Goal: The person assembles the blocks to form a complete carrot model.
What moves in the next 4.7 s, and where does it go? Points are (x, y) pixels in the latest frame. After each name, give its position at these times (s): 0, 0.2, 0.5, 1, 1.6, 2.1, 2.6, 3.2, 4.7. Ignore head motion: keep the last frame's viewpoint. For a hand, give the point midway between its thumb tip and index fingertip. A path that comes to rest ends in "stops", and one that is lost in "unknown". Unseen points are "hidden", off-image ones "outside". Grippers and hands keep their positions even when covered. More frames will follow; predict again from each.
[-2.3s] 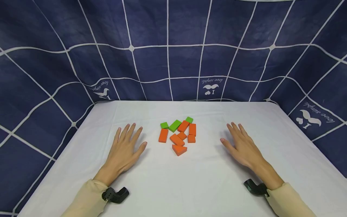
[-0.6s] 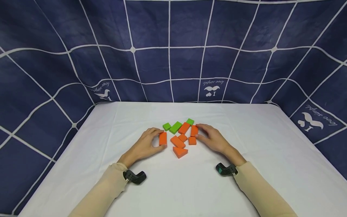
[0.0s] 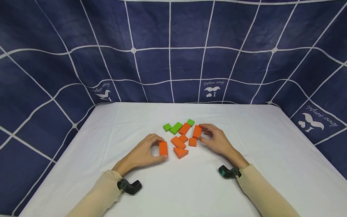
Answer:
orange rectangular block: (163, 149) (167, 153) (168, 157) (170, 159) (169, 156) (168, 152) (167, 150) (165, 145) (165, 144)
orange rectangular block: (197, 132) (195, 135) (195, 150) (193, 165) (183, 159) (177, 153) (175, 149) (173, 144) (172, 143)
orange rectangular block: (178, 143) (178, 143) (178, 143) (178, 143) (178, 140) (176, 135) (176, 133) stops
orange rectangular block: (185, 129) (185, 129) (185, 129) (185, 129) (185, 129) (187, 124) (187, 123) (188, 122) (188, 120)
small orange square block: (192, 142) (192, 142) (192, 142) (192, 142) (192, 142) (193, 137) (192, 136) (192, 134) hidden
small orange square block: (183, 139) (183, 139) (183, 139) (183, 139) (184, 137) (182, 130) (182, 129) (182, 127) (182, 126)
orange triangular block: (181, 153) (181, 153) (181, 153) (181, 153) (178, 145) (173, 139) (170, 137) (170, 133) (169, 132)
small green square block: (191, 122) (191, 122) (191, 122) (191, 122) (191, 122) (193, 119) (193, 117) stops
left hand: (163, 151) (167, 156) (169, 160) (171, 162) (171, 158) (169, 155) (167, 152) (165, 146) (163, 145)
right hand: (198, 133) (195, 136) (193, 150) (192, 167) (182, 160) (176, 154) (175, 151) (172, 146) (178, 138)

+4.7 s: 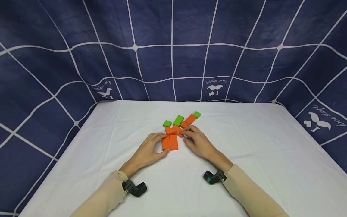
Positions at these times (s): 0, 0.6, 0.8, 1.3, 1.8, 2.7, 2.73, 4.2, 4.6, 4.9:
orange rectangular block: (179, 131) (180, 135) (180, 135) (183, 140) (182, 142) stops
right hand: (180, 137) (180, 143) (180, 142) (179, 140) (179, 144) (179, 143) (178, 143) (186, 129) (189, 126) (192, 128)

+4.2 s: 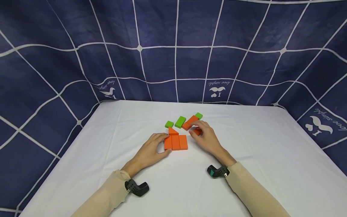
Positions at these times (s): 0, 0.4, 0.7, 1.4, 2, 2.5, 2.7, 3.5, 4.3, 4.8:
small orange square block: (198, 131) (198, 130) (198, 131) (197, 131) (187, 138) (179, 145) (176, 149) (173, 153) stops
right hand: (188, 129) (191, 127) (195, 129) (195, 131) (186, 140) (178, 148) (175, 152) (172, 156) (171, 154) (177, 141)

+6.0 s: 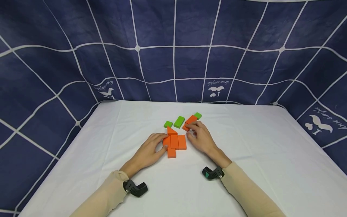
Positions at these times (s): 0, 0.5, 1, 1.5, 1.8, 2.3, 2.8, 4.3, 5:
small orange square block: (186, 127) (190, 129) (191, 129) (191, 131) (189, 132) (185, 137) (182, 145) (180, 153) (179, 153)
right hand: (186, 130) (188, 130) (190, 129) (190, 132) (188, 133) (184, 138) (181, 146) (179, 156) (179, 142)

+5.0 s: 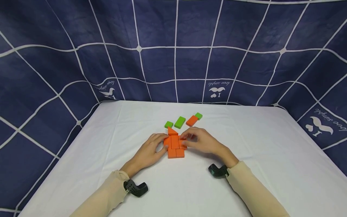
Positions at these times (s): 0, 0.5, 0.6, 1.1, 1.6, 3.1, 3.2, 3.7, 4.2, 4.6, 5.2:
orange rectangular block: (192, 121) (191, 121) (192, 121) (193, 124) (193, 128) (179, 153) (178, 154) (177, 160) stops
right hand: (180, 142) (191, 125) (192, 124) (195, 125) (194, 127) (181, 156) (180, 158) (179, 164) (179, 165) (178, 165) (177, 161)

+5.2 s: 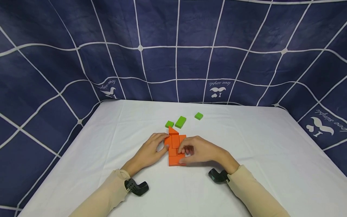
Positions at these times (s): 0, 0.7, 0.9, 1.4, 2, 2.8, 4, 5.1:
orange triangular block: (173, 131) (172, 131) (173, 131) (174, 129) (175, 135) (175, 160) (177, 167) (177, 167)
right hand: (178, 160) (175, 133) (175, 134) (177, 131) (180, 136) (181, 160) (184, 161) (183, 116)

